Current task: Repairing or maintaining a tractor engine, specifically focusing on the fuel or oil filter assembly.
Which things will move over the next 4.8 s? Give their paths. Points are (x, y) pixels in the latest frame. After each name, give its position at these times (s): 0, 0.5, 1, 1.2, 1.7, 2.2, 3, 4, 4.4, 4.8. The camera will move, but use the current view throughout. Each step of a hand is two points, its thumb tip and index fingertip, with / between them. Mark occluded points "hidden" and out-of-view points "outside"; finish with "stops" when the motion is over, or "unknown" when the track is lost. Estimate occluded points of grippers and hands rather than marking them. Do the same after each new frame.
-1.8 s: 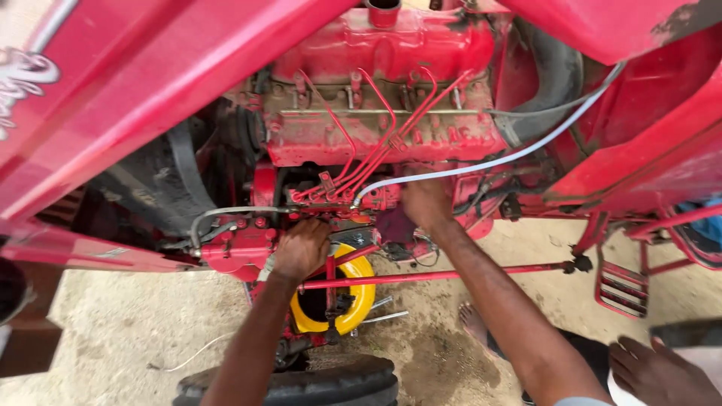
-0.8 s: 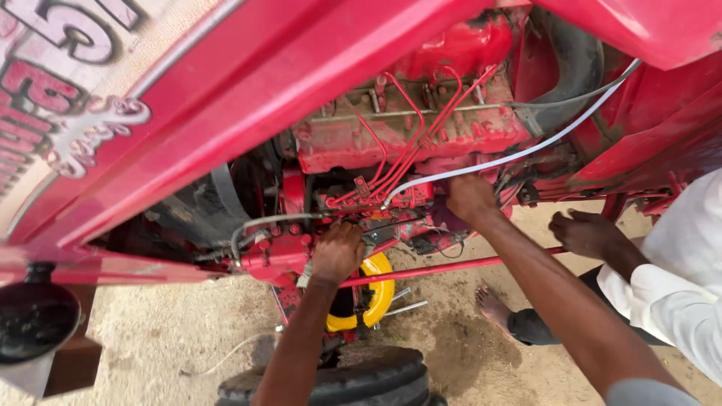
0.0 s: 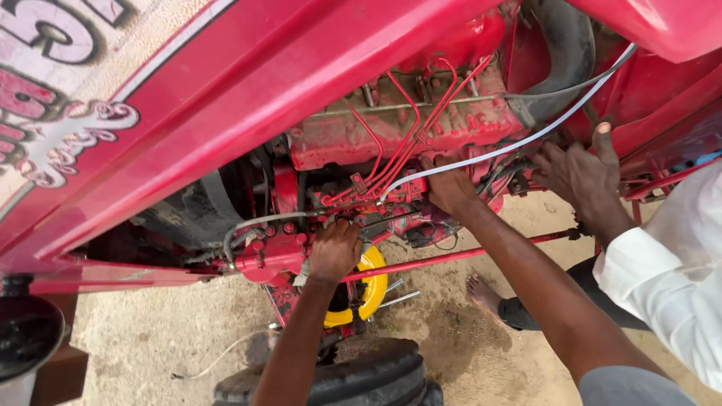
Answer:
maroon cloth: (438, 211) (400, 199) (418, 205) (399, 195) (397, 191) (396, 187) (430, 188) (443, 188) (394, 230) (391, 215)
right hand: (434, 183)/(427, 164) (411, 209)/(407, 184) (419, 197)/(423, 186) (395, 209)/(402, 200) (396, 205)/(388, 180) (416, 206)/(408, 175) (431, 187)/(440, 174) (463, 175)/(469, 157) (409, 220)/(412, 219) (402, 199)/(418, 197)

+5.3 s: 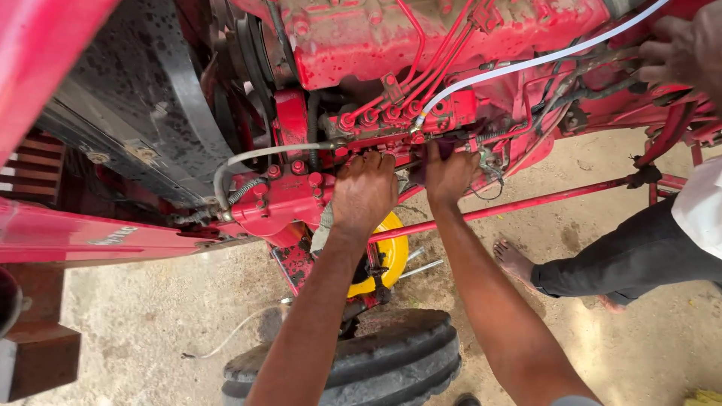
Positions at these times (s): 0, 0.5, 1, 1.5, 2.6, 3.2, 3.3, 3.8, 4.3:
maroon cloth: (426, 159) (428, 167) (426, 169) (404, 148) (415, 180) (407, 173) (409, 166) (423, 171) (458, 170)
pale grey-green rag: (323, 227) (324, 227) (326, 224) (327, 223) (416, 179) (415, 186) (408, 196) (392, 209) (398, 209)
left hand: (387, 174)/(384, 166) (387, 174)/(383, 170) (388, 170)/(384, 167) (392, 169)/(387, 164) (410, 171)/(414, 156) (408, 177)/(408, 174) (410, 175)/(409, 171) (410, 174)/(408, 171) (419, 175)/(416, 171)
right hand: (427, 143)/(445, 153) (435, 144)/(445, 147) (433, 142)/(445, 162) (400, 148)/(409, 149) (418, 163)/(418, 150) (438, 144)/(429, 146) (435, 144)/(426, 144) (434, 171)/(441, 153) (481, 152)/(495, 144)

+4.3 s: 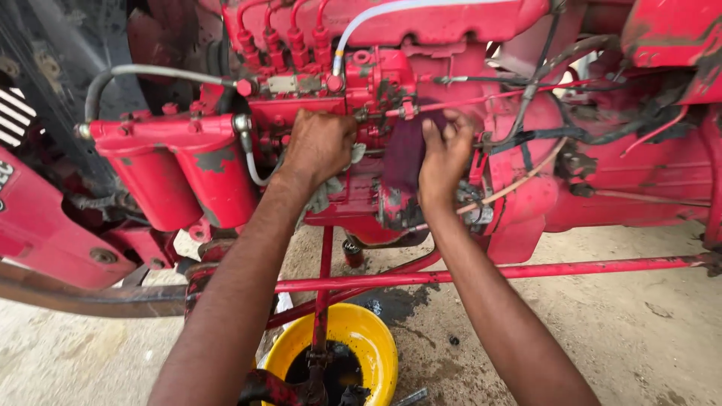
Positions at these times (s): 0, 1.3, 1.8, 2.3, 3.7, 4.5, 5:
maroon cloth: (406, 151) (404, 147) (398, 136) hidden hidden hidden (383, 148)
right hand: (427, 123)/(442, 112) (399, 125)/(419, 115) (392, 143)/(410, 124) (418, 144)/(425, 141) (357, 190)/(356, 162) (363, 200)/(373, 156) (365, 172)/(406, 144)

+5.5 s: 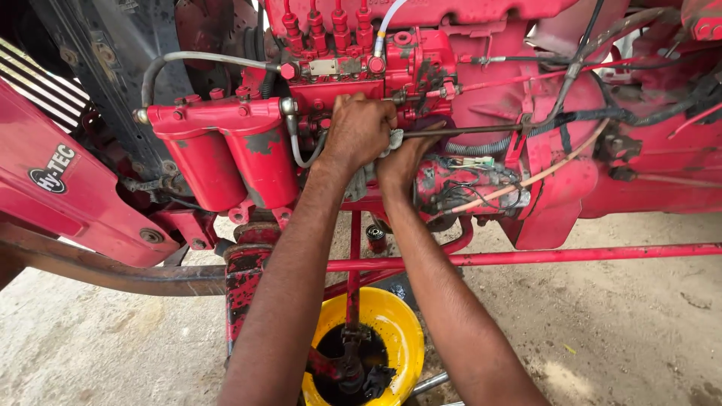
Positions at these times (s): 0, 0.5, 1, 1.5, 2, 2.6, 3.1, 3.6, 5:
maroon cloth: (433, 124) (434, 130) (400, 185) (393, 202) (421, 160) (419, 175) (419, 155) (411, 168) (421, 119)
pale grey-green rag: (363, 178) (365, 181) (367, 183) (367, 181) (367, 180) (367, 181) (367, 180) (366, 182) (339, 178)
left hand: (381, 126)/(391, 126) (382, 132)/(390, 133) (387, 131)/(392, 131) (383, 134)/(391, 134) (382, 130)/(390, 132) (384, 130)/(390, 132) (383, 130)/(390, 132) (381, 129)/(388, 134) (357, 111)/(374, 109)
right hand: (382, 137)/(443, 121) (394, 130)/(450, 124) (418, 153)/(439, 137) (404, 171)/(395, 172) (420, 156)/(440, 139) (426, 152)/(432, 138) (419, 159)/(422, 137) (392, 176)/(404, 161) (391, 128)/(402, 102)

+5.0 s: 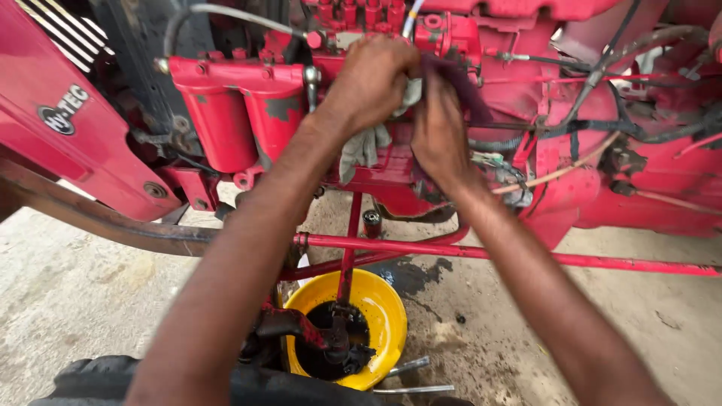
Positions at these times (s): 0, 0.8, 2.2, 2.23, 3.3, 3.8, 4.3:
maroon cloth: (457, 90) (371, 70) (369, 68) (366, 65) (374, 117) (357, 104) (355, 107)
pale grey-green rag: (365, 141) (305, 113) (306, 109) (305, 108) (305, 111) (304, 106) (302, 111)
left hand: (394, 72)/(411, 72) (315, 32)/(327, 33) (314, 25)/(322, 31) (314, 25)/(322, 30) (312, 26)/(316, 30) (309, 18)/(314, 20) (304, 21)/(309, 23)
right hand: (425, 96)/(440, 70) (360, 112)/(357, 107) (376, 51)/(376, 49) (370, 44)/(374, 44) (372, 63)/(377, 61) (358, 39)/(353, 22) (352, 45)/(354, 41)

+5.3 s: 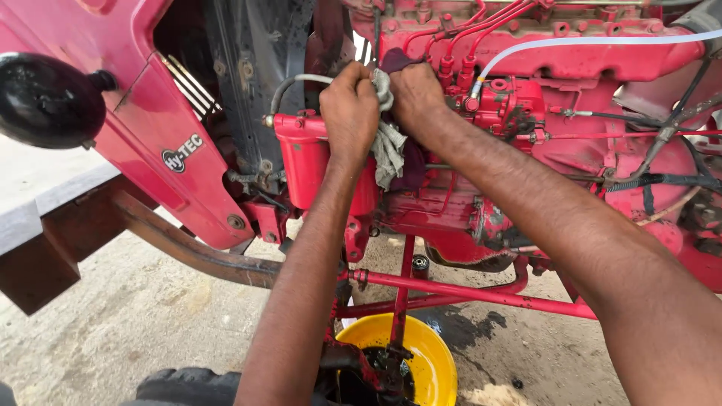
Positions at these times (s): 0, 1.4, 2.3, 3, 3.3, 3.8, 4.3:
maroon cloth: (408, 152) (413, 138) (421, 105) (428, 122) (431, 141) (430, 160) (411, 151)
pale grey-green rag: (387, 140) (380, 144) (378, 137) (380, 149) (378, 151) (375, 154) (376, 160)
left hand: (361, 81)/(367, 77) (366, 79)/(373, 75) (362, 67)/(369, 63) (367, 81)/(374, 78) (366, 85)/(373, 84) (364, 87)/(370, 88) (365, 93)/(371, 92)
right hand: (391, 96)/(390, 91) (427, 111)/(427, 110) (437, 72)/(435, 67) (432, 81)/(437, 74) (455, 100)/(449, 84) (437, 107)/(437, 106) (418, 147)/(419, 131)

